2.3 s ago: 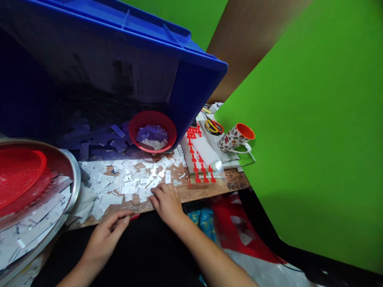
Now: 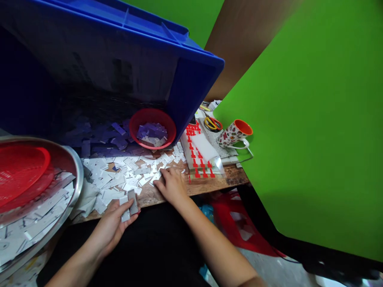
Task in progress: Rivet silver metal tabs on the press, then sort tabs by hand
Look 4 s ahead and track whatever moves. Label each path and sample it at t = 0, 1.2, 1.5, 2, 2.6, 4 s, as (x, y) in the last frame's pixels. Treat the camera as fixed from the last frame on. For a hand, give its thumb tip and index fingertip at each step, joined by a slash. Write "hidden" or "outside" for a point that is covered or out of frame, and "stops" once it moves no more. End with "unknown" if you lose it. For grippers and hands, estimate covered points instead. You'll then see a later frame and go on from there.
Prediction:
small bunch of silver metal tabs: (129, 205) (128, 201) (128, 198) (129, 196) (130, 195) (124, 198)
right hand: (155, 182)/(159, 170) (142, 208)/(137, 205) (137, 200)/(138, 194) (156, 183)/(153, 186) (156, 184)/(149, 180) (161, 183)/(160, 184)

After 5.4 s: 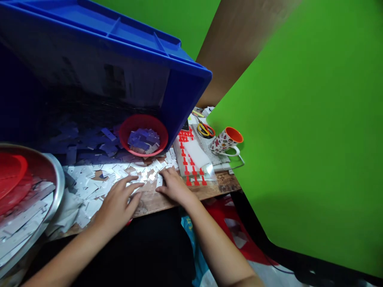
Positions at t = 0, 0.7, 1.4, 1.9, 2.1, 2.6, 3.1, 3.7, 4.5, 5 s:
silver metal tab: (159, 182) (137, 201) (139, 206) (139, 207) (135, 209) (136, 207) hidden hidden hidden hidden
silver metal tab: hidden hidden hidden hidden hidden hidden hidden (123, 193) (119, 202) (119, 199)
left hand: (140, 192)/(144, 184) (133, 204)/(135, 206) (138, 210)/(139, 198) (134, 207)/(135, 202) (131, 210)/(133, 198) (129, 211)/(131, 194) (120, 210)/(123, 204) (115, 200)/(117, 192) (113, 204)/(115, 191) (110, 205)/(113, 195)
right hand: (158, 189)/(158, 173) (185, 189)/(182, 188) (188, 188)/(186, 188) (153, 200)/(145, 202) (147, 208)/(143, 205) (146, 210)/(141, 208) (149, 173)/(145, 171) (134, 189)/(134, 196) (133, 193)/(134, 192) (129, 189)/(130, 183)

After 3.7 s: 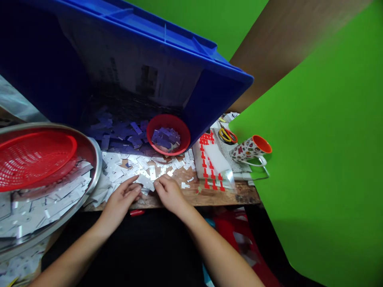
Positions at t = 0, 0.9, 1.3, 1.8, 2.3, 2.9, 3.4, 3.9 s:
silver metal tab: (145, 183) (143, 190) (143, 187) (144, 194) hidden hidden hidden hidden
silver metal tab: hidden hidden hidden hidden hidden (135, 202) (132, 201) (57, 206)
left hand: (140, 188)/(140, 182) (139, 191)/(138, 180) (136, 191)/(137, 184) (140, 196)/(139, 190) (94, 217)/(94, 203) (133, 199)/(131, 189) (132, 199)/(129, 191) (69, 205)/(70, 190)
right hand: (156, 182)/(155, 188) (156, 185)/(156, 184) (154, 181)/(155, 175) (156, 186)/(153, 183) (144, 193)/(146, 192) (147, 193)/(144, 203) (141, 198)/(137, 206) (150, 179)/(144, 174)

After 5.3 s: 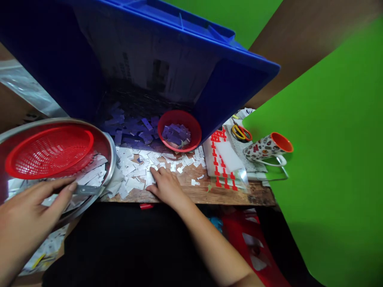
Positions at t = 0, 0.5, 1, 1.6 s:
right hand: (148, 188)/(150, 169) (149, 192)/(148, 196) (156, 183)/(156, 181) (159, 187)/(154, 188)

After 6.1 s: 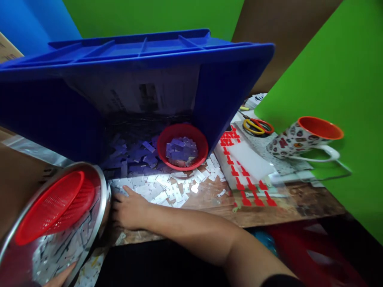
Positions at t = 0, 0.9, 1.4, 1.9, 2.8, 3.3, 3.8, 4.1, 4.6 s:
pile of silver metal tabs: (157, 190) (159, 204) (159, 196) stops
silver metal tab: hidden hidden (156, 227) (150, 220) (159, 232) (157, 230) (159, 236) (157, 235) (159, 231)
silver metal tab: hidden hidden (172, 220) (175, 217) (175, 228) (170, 225) (174, 228) (175, 224) (162, 266)
right hand: (113, 220)/(114, 217) (138, 196)/(132, 187) (180, 233)/(178, 227) (178, 224)/(181, 220) (179, 225)/(175, 227) (171, 235)/(179, 235) (168, 242)/(175, 208) (171, 235)/(171, 222) (165, 259)/(155, 246)

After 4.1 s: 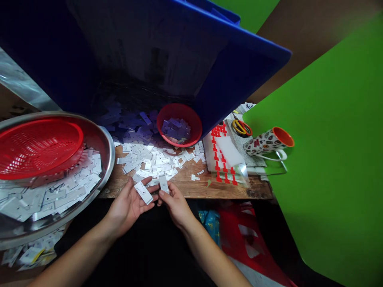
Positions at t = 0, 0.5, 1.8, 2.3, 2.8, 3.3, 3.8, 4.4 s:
silver metal tab: (144, 193) (145, 191) (146, 184) (136, 195) hidden hidden hidden hidden
silver metal tab: (163, 185) (147, 213) (168, 188) (167, 188) (156, 195) (132, 196) (137, 193) (142, 191)
left hand: (135, 178)/(150, 178) (140, 181)/(149, 177) (138, 179)/(147, 174) (136, 186)/(141, 184) unknown
right hand: (158, 192)/(158, 184) (148, 209)/(141, 199) (173, 176)/(158, 186) (175, 177)/(157, 186) (157, 196)/(152, 191) (158, 187)/(157, 181) (159, 182)/(156, 187) (155, 188)/(152, 193)

